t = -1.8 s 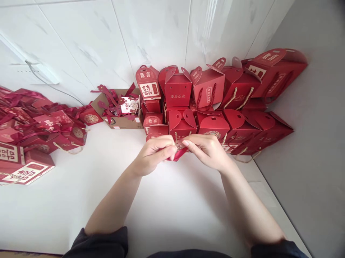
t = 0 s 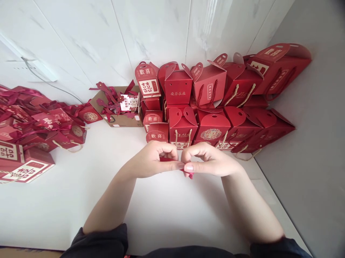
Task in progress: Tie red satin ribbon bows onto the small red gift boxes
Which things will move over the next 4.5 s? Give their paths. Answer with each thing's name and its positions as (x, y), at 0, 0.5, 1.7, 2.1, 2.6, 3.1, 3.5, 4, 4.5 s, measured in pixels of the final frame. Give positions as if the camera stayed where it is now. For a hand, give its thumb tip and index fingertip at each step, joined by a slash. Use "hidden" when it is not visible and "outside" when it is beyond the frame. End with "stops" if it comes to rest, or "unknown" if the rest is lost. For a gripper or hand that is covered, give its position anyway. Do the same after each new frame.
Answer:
red satin ribbon: (183, 169) (187, 205) (173, 139) (170, 137) (185, 163) (182, 158) (199, 165) (200, 175) (190, 177)
small red gift box with rounded flaps: (157, 134) (157, 134) (157, 134) (157, 134) (157, 134) (157, 134) (158, 137) (144, 160) (159, 163)
left hand: (186, 168)/(175, 169) (152, 149)/(143, 155) (118, 123)/(106, 142) (71, 121)/(76, 140) (162, 160)/(161, 166) (170, 156)/(165, 161) (155, 137)/(155, 135) (124, 150)/(128, 155) (139, 152)/(143, 156)
right hand: (184, 171)/(191, 174) (276, 214)/(276, 192) (242, 149)/(243, 151) (265, 134)/(259, 131) (241, 124)/(236, 122) (191, 162)/(196, 169) (206, 142)/(208, 151) (194, 155)/(202, 164) (183, 154)/(191, 162)

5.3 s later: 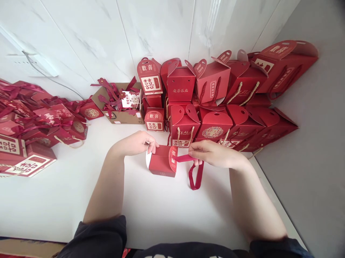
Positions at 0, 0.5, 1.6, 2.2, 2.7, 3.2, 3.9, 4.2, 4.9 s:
red satin ribbon: (191, 174) (191, 174) (184, 175) (186, 182) (185, 181) (184, 180) (179, 167) (151, 149) (145, 149)
left hand: (143, 149)/(147, 155) (142, 149)/(148, 156) (161, 143)/(160, 148) (151, 157)/(158, 142) (152, 158)/(158, 148) (153, 158)/(158, 149) (140, 136)/(139, 141) (113, 118)/(111, 122) (82, 121)/(88, 126)
right hand: (189, 152)/(196, 161) (186, 149)/(191, 159) (170, 153)/(168, 159) (165, 158)/(164, 164) (165, 154)/(163, 160) (166, 153)/(164, 160) (175, 148)/(171, 150) (186, 159)/(188, 165) (191, 153)/(199, 158)

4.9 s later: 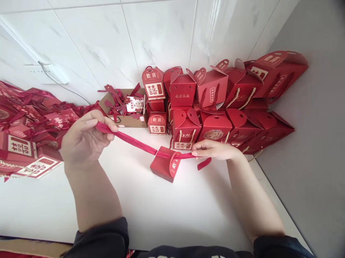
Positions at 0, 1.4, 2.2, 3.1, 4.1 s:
red satin ribbon: (151, 150) (182, 145) (179, 149) (192, 143) (195, 150)
small red gift box with rounded flaps: (166, 164) (172, 170) (172, 170) (173, 173) (182, 176)
left hand: (97, 124)/(102, 127) (185, 126)/(179, 120) (186, 124)/(179, 118) (179, 185)/(183, 161) (181, 175)/(184, 173)
right hand: (193, 155)/(201, 159) (184, 136)/(185, 137) (182, 134)/(182, 138) (205, 127)/(206, 136) (205, 132)/(206, 139)

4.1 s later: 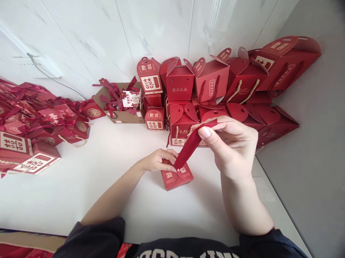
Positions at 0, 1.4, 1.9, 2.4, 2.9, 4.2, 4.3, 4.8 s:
red satin ribbon: (188, 150) (180, 158) (183, 157) (171, 160) (169, 156) (168, 155) (168, 155) (172, 162)
right hand: (199, 130)/(200, 138) (187, 155)/(183, 153) (186, 167)/(183, 167) (170, 163)/(169, 164) (170, 159)/(170, 160) (182, 182)/(181, 188) (180, 182)/(180, 187) (182, 163)/(182, 166)

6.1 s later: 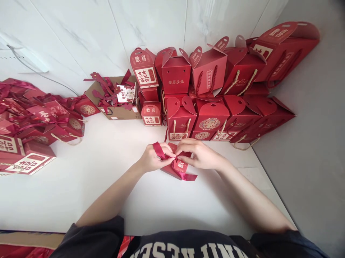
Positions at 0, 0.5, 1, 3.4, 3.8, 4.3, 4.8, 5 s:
right hand: (181, 157)/(178, 158) (181, 155)/(177, 157) (184, 156)/(180, 156) (223, 225)/(220, 219) (185, 160)/(186, 160) (187, 158)/(183, 157) (191, 157)/(189, 158) (187, 161)/(181, 159)

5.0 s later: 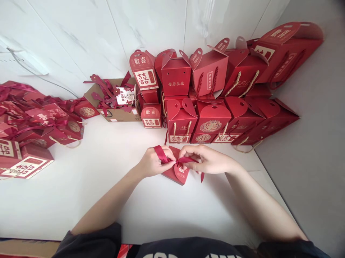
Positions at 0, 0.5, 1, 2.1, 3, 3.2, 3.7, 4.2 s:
red satin ribbon: (178, 161) (178, 162) (178, 163) (176, 161) (176, 164) (176, 163) (175, 170) (175, 174)
small red gift box with rounded flaps: (176, 166) (176, 166) (176, 166) (175, 166) (176, 166) (176, 166) (176, 171) (179, 176)
left hand: (174, 161)/(174, 162) (174, 162)/(174, 162) (174, 162)/(175, 162) (167, 158)/(162, 162) (167, 157)/(165, 156) (168, 164)/(155, 168) (167, 176)/(158, 183) (171, 175)/(160, 184)
right hand: (188, 166)/(182, 163) (187, 173)/(191, 178) (180, 151)/(181, 157) (191, 162)/(186, 165) (184, 161)/(186, 161) (189, 162)/(185, 161) (190, 171)/(195, 171) (185, 174)/(192, 178)

